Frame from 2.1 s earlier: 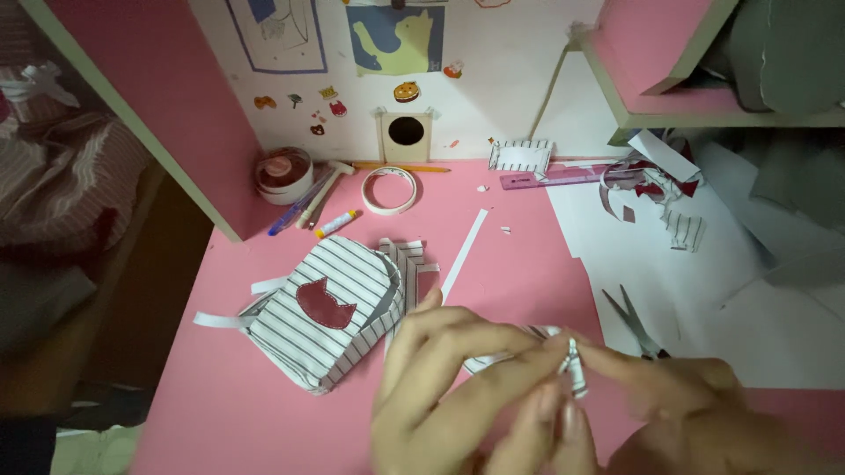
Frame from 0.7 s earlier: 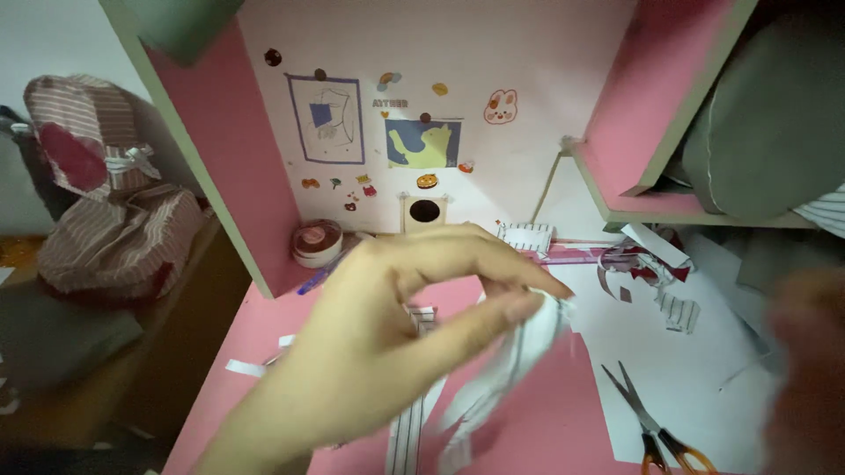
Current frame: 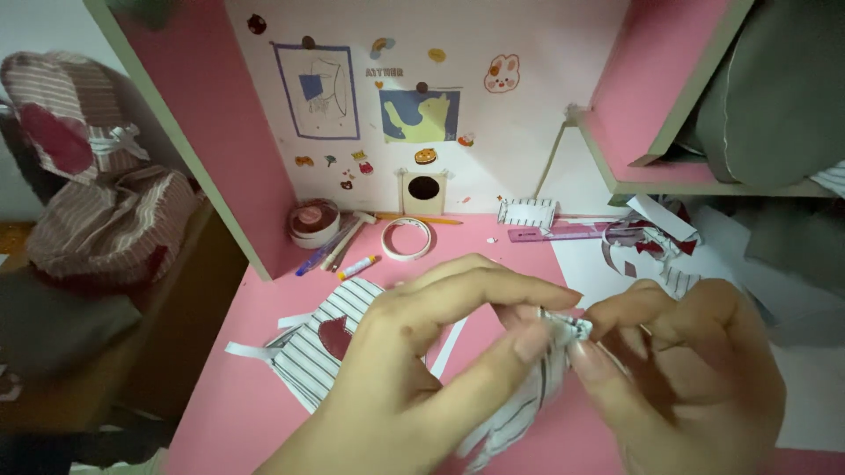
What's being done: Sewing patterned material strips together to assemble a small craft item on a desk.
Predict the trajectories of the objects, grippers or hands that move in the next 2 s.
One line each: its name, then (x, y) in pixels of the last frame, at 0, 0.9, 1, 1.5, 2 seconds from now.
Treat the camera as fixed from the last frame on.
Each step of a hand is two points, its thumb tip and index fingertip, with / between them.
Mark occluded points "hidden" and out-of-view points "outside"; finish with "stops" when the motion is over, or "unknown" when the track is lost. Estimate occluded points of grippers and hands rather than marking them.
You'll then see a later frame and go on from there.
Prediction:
striped fabric strip with white ribbon: (531, 389) (556, 379) (561, 378) (508, 380) (513, 388)
sewing needle with thread: (570, 321) (588, 317) (590, 316) (596, 315) hidden
left hand: (543, 335)/(573, 303) (520, 434)/(538, 416) (525, 437)/(534, 418) (506, 419)/(492, 415) (500, 424)/(505, 417)
right hand: (577, 353)/(671, 365) (612, 329)/(615, 319) (614, 329)/(620, 322) (610, 302)/(633, 309) (566, 312)/(601, 317)

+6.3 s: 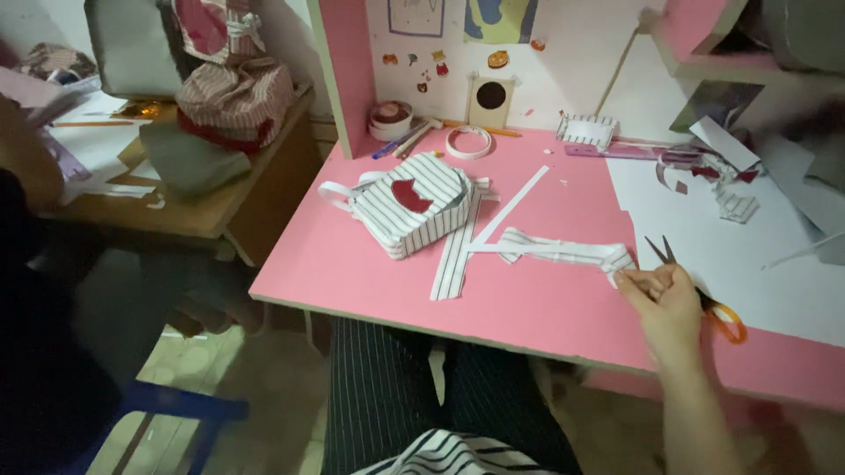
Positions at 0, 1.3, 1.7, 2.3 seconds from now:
striped fabric strip with white ribbon: (561, 252) (561, 252) (561, 252) (570, 206)
right hand: (620, 278)/(658, 287) (612, 277)/(630, 277) (616, 275)/(648, 285) (622, 163)/(671, 170)

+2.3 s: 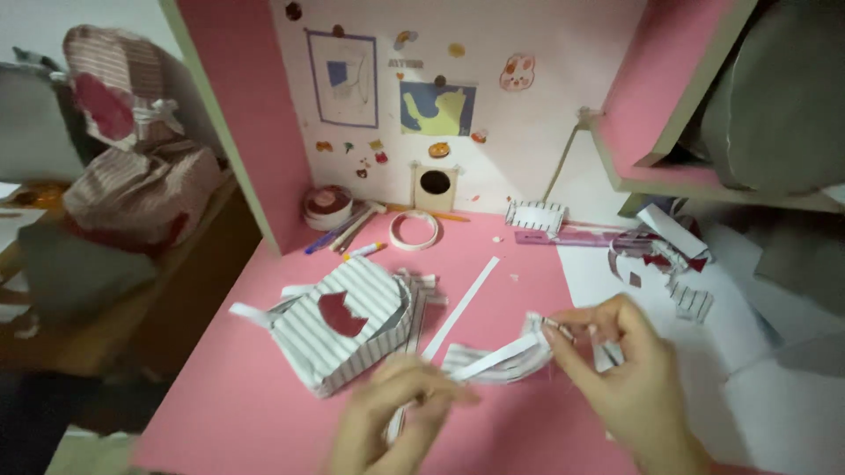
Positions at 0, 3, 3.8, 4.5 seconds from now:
striped fabric strip with white ribbon: (502, 359) (488, 234) (545, 210) (510, 247)
left hand: (443, 395)/(470, 400) (474, 168)/(479, 172) (494, 157)/(499, 144) (498, 155)/(495, 142)
right hand: (553, 332)/(607, 351) (613, 178)/(589, 183) (556, 204)/(553, 195) (582, 322)/(555, 243)

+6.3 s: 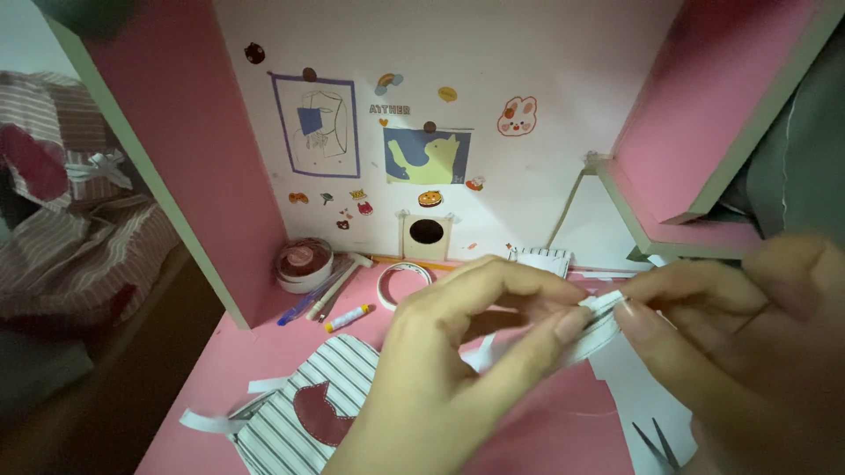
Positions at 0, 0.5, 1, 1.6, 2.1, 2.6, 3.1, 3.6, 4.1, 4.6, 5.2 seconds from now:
striped fabric strip with white ribbon: (590, 330) (574, 377) (614, 324) (626, 307) (588, 316) (581, 314) (560, 360) (532, 353) (615, 419) (514, 473) outside
sewing needle with thread: hidden hidden hidden hidden (662, 278) hidden hidden hidden hidden (575, 348) hidden
left hand: (579, 323)/(583, 305) (595, 326)/(596, 327) (630, 358)/(630, 277) (590, 366)/(619, 314) (584, 338)/(598, 333) (582, 334)/(592, 310) (543, 281)/(565, 296) (544, 277)/(541, 291) (585, 305)/(560, 327) (465, 321)/(461, 330) outside
right hand: (638, 328)/(620, 311) (624, 293)/(646, 287) (676, 266)/(710, 282) (705, 257)/(716, 253) (705, 252)/(717, 277) (655, 269)/(654, 251) (601, 313)/(600, 295) (588, 310)/(666, 302) outside (573, 349)/(583, 352) outside

